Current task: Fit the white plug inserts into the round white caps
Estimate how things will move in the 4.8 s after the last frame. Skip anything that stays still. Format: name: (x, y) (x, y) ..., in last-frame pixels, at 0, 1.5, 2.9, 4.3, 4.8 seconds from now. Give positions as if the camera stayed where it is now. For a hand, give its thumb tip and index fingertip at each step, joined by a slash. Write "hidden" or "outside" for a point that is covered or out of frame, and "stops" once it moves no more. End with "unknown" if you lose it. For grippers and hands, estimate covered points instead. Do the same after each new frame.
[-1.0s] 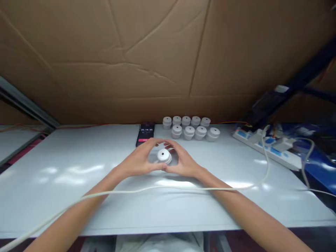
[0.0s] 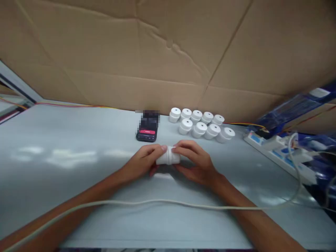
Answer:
round white cap: (174, 155) (173, 157) (173, 157) (176, 164) (174, 159)
white plug insert: (163, 157) (161, 159) (161, 156) (165, 165) (163, 160)
left hand: (169, 146)/(163, 161) (167, 149)/(166, 153) (168, 157)/(165, 149) (169, 154)/(166, 158) (171, 161)/(172, 154)
right hand: (177, 162)/(172, 151) (172, 166)/(167, 150) (170, 163)/(172, 149) (174, 153)/(175, 150) (172, 155)/(175, 149)

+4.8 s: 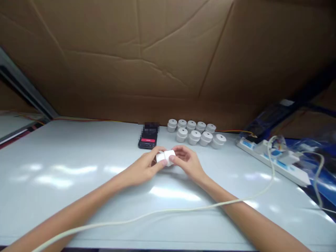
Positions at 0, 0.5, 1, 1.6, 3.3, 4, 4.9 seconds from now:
round white cap: (170, 157) (162, 154) (167, 137) (172, 131) stops
white plug insert: (161, 158) (161, 161) (167, 143) (171, 138) stops
left hand: (168, 161)/(169, 157) (165, 165)/(165, 154) (162, 151)/(168, 138) (168, 147)/(174, 131) (165, 181)/(169, 178) stops
right hand: (169, 157)/(172, 153) (167, 169)/(169, 155) (170, 170)/(181, 175) (178, 154)/(180, 158) (163, 172)/(149, 166) (163, 170)/(152, 164) (163, 171)/(153, 163)

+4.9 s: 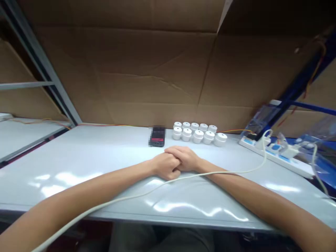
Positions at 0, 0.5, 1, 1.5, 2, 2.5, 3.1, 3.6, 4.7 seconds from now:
round white cap: (177, 131) (177, 131) (177, 131) (177, 131) (179, 143) (180, 145) (179, 143) (177, 148) (181, 149)
white plug insert: (177, 137) (177, 137) (177, 137) (177, 137) (178, 149) (175, 150) (173, 147) (172, 151) (174, 153)
left hand: (176, 171)/(178, 170) (177, 174)/(178, 171) (177, 175)/(176, 173) (178, 160)/(178, 158) (175, 153)/(180, 139) (178, 152)/(179, 142) (179, 147)/(177, 141) (177, 142)/(171, 148) (177, 156)/(174, 149)
right hand: (172, 161)/(164, 153) (172, 164)/(164, 154) (174, 164)/(164, 153) (177, 149)/(173, 128) (177, 145)/(175, 139) (179, 140)/(179, 143) (179, 135)/(176, 144) (180, 152)/(179, 148) (180, 152)/(175, 147)

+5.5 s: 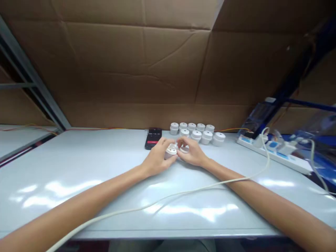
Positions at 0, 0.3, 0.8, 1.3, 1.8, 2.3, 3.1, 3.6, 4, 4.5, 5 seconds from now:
round white cap: (184, 148) (188, 156) (192, 155) (193, 156) (195, 156) (175, 151) stops
white plug insert: (171, 150) (170, 153) (174, 147) (167, 130) stops
round white cap: (174, 126) (174, 126) (174, 126) (174, 126) (176, 126) (179, 143) (195, 163) (190, 160) (211, 148) (209, 153) (220, 152)
white plug insert: (174, 132) (174, 132) (174, 132) (174, 132) (175, 132) (177, 149) (185, 163) (179, 161) (175, 147) (173, 131) (174, 134)
round white cap: (184, 132) (184, 132) (184, 132) (184, 132) (184, 132) (184, 132) (184, 132) (184, 132) (184, 132) (184, 132) (195, 135)
left hand: (175, 156)/(175, 147) (176, 157)/(173, 152) (174, 159)/(178, 149) (167, 134)/(170, 130) (174, 132)/(177, 125) (179, 150)/(180, 145) (194, 172)/(190, 157) (179, 148)/(178, 162) (175, 155)/(174, 143) (172, 136)/(170, 128) (193, 143)/(195, 133)
right hand: (177, 151)/(177, 145) (183, 162)/(179, 154) (187, 161)/(183, 148) (190, 162)/(186, 155) (190, 164)/(184, 150) (190, 158)/(188, 145) (188, 153)/(187, 169) (191, 165)/(185, 166) (203, 150)/(199, 150) (201, 157)/(188, 144) (199, 142)/(200, 133)

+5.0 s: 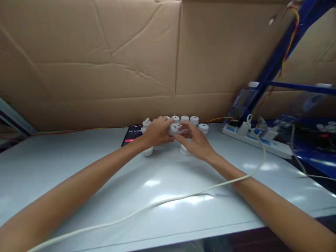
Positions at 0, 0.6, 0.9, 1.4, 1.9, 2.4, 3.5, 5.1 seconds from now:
round white cap: (148, 151) (148, 151) (148, 151) (148, 151) (159, 147) (176, 152) stops
round white cap: (175, 128) (184, 131) (175, 140) (165, 163) stops
white plug insert: (171, 132) (175, 129) (147, 121) (151, 127) hidden hidden (153, 123) hidden
round white cap: (166, 119) (166, 119) (166, 119) (166, 119) (166, 119) (167, 119) (173, 142) (201, 161)
white plug insert: hidden hidden (166, 125) (166, 125) (166, 125) (166, 125) (164, 146) hidden
round white cap: (179, 127) (179, 127) (179, 127) (179, 127) (179, 127) (179, 127) (179, 127) (186, 129)
left hand: (173, 137)/(175, 126) (184, 131)/(179, 130) (148, 116)/(147, 120) (155, 129)/(151, 124) (162, 123)/(160, 117) (164, 123)/(165, 118) (176, 152)/(168, 137) (187, 139)/(183, 125)
right hand: (175, 135)/(177, 126) (183, 121)/(179, 130) (176, 148)/(165, 142) (159, 159)/(149, 148) (158, 145)/(159, 146) (162, 142)/(165, 147) (167, 129)/(168, 141) unknown

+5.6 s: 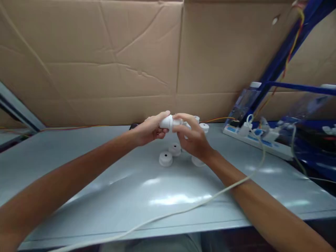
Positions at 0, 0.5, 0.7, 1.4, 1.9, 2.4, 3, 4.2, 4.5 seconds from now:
round white cap: (177, 125) (178, 141) (179, 142) (180, 144) stops
white plug insert: (166, 122) (164, 116) (167, 120) hidden hidden (167, 125) hidden hidden hidden
round white cap: (176, 119) (176, 119) (176, 119) (180, 115) (188, 121) (182, 133) (180, 138) stops
white plug insert: (175, 125) (175, 125) (175, 125) (179, 122) (181, 115) (165, 117) (169, 127) hidden hidden
round white cap: (190, 127) (190, 127) (190, 127) (190, 127) (190, 127) (190, 127) (190, 127) (187, 118) (195, 116)
white plug insert: (188, 133) (188, 133) (188, 133) hidden hidden hidden hidden (184, 123) hidden
left hand: (170, 110)/(167, 120) (168, 122)/(167, 115) (169, 124)/(168, 116) (181, 125)/(180, 115) (189, 119)/(179, 117) (165, 123)/(163, 114) (171, 131)/(170, 124) (186, 123)/(186, 116) (197, 120)/(208, 107)
right hand: (180, 129)/(173, 135) (175, 143)/(170, 148) (168, 147)/(169, 149) (180, 121)/(184, 115) (187, 108)/(186, 123) (179, 135)/(172, 128) (177, 141)/(171, 136) (189, 121)/(188, 120) (195, 107)/(193, 115)

